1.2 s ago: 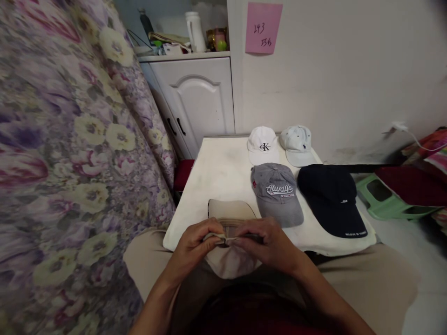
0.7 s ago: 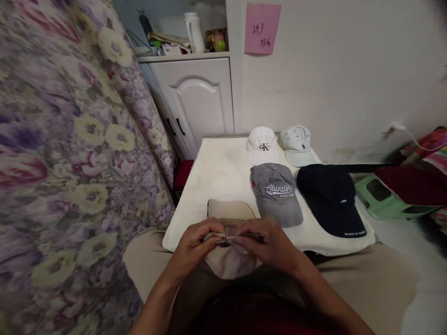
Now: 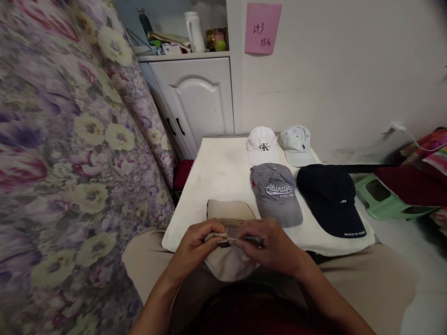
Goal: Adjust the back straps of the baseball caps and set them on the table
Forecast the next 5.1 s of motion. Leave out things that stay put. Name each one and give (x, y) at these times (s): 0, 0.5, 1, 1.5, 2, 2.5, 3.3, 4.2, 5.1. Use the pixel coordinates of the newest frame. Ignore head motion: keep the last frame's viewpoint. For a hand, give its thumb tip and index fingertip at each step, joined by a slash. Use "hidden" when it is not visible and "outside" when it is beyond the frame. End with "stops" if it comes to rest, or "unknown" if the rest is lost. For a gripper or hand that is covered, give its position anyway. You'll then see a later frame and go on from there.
left hand: (224, 236)/(226, 241) (225, 236)/(226, 240) (227, 235)/(226, 241) (228, 235)/(228, 242) (228, 237)/(229, 242) (230, 236)/(230, 245) (231, 235)/(230, 247) (227, 230)/(234, 243) (234, 239)/(229, 252)
right hand: (237, 244)/(236, 247) (239, 242)/(238, 247) (238, 243)/(238, 247) (239, 241)/(237, 243) (237, 243)/(235, 247) (236, 240)/(235, 244) (244, 240)/(243, 242) (244, 241)/(247, 246) (243, 243)/(245, 247)

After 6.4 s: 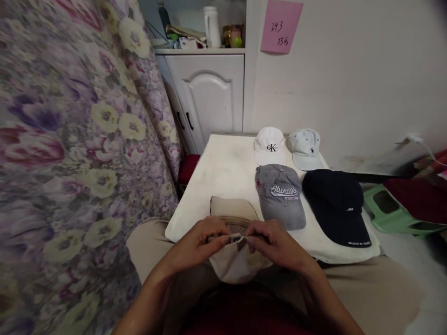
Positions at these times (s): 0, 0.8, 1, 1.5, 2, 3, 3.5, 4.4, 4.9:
left hand: (232, 238)/(229, 248) (240, 239)/(231, 248) (239, 240)/(230, 248) (241, 240)/(232, 249) (234, 228)/(236, 250) (237, 240)/(236, 235) (239, 242)/(236, 244) (243, 233)/(240, 241) (239, 230)/(232, 239)
right hand: (247, 241)/(250, 251) (247, 239)/(246, 246) (249, 241)/(251, 249) (240, 251)/(237, 245) (241, 253)/(242, 248) (243, 237)/(246, 239) (249, 232)/(251, 242) (245, 237)/(246, 235) (244, 233)/(247, 234)

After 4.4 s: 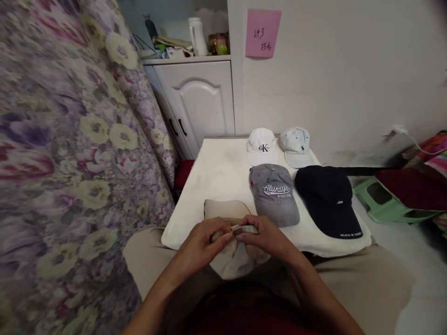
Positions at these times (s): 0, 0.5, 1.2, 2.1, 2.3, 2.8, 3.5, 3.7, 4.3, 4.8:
left hand: (233, 234)/(231, 242) (231, 232)/(224, 241) (231, 242)/(222, 247) (231, 232)/(228, 239) (234, 232)/(230, 239) (238, 238)/(239, 236) (236, 247)/(242, 226) (238, 247)/(242, 230) (239, 242)/(240, 228) (242, 241)/(243, 227)
right hand: (237, 238)/(238, 236) (236, 234)/(239, 234) (248, 221)/(249, 220) (239, 252)/(248, 259) (248, 243)/(253, 252) (245, 241)/(249, 241) (245, 237)/(248, 239) (244, 235)/(245, 235) (242, 233)/(242, 227) (242, 239)/(245, 234)

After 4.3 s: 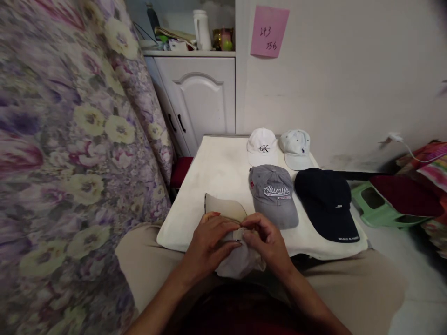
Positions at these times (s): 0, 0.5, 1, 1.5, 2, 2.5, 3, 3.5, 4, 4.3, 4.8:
left hand: (242, 244)/(243, 229) (244, 243)/(245, 228) (243, 240)/(245, 229) (244, 236)/(247, 225) (244, 235)/(246, 224) (245, 236)/(247, 226) (245, 235)/(248, 226) (245, 236)/(248, 225) (243, 235)/(244, 224) stops
right hand: (244, 235)/(244, 228) (244, 240)/(247, 236) (245, 236)/(246, 237) (249, 234)/(250, 234) (252, 235)/(251, 234) (253, 235)/(245, 231) (253, 235)/(241, 225) (253, 235)/(251, 236) (249, 231)/(246, 233) (250, 231)/(250, 232) (250, 231)/(249, 230)

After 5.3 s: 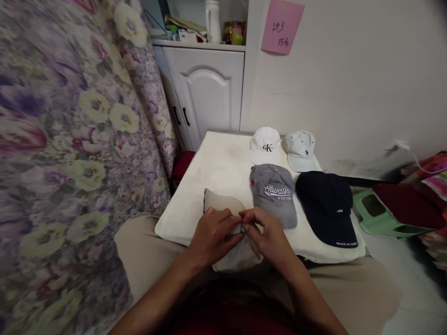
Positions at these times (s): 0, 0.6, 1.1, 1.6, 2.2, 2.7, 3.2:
beige baseball cap: (234, 234) (235, 235) (236, 235) (234, 236) (230, 236) (225, 242) (220, 249)
left hand: (242, 231)/(243, 222) (243, 233)/(242, 224) (245, 237)/(242, 226) (240, 236)/(239, 226) (234, 227)/(228, 236) (223, 227)/(211, 236) (208, 223)/(205, 229)
right hand: (247, 227)/(244, 228) (247, 226)/(244, 230) (244, 228)/(243, 224) (240, 234)/(243, 225) (237, 230)/(238, 215) (242, 217)/(246, 220) (248, 227)/(245, 219)

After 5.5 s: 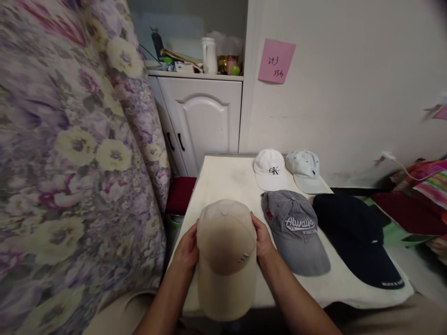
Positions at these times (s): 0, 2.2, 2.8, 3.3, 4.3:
beige baseball cap: (226, 255) (227, 243) (233, 172) (233, 180) (233, 185)
right hand: (247, 215)/(239, 217) (252, 287)/(252, 281) (235, 192)/(240, 192) (239, 200)/(241, 201) (239, 209)/(238, 207)

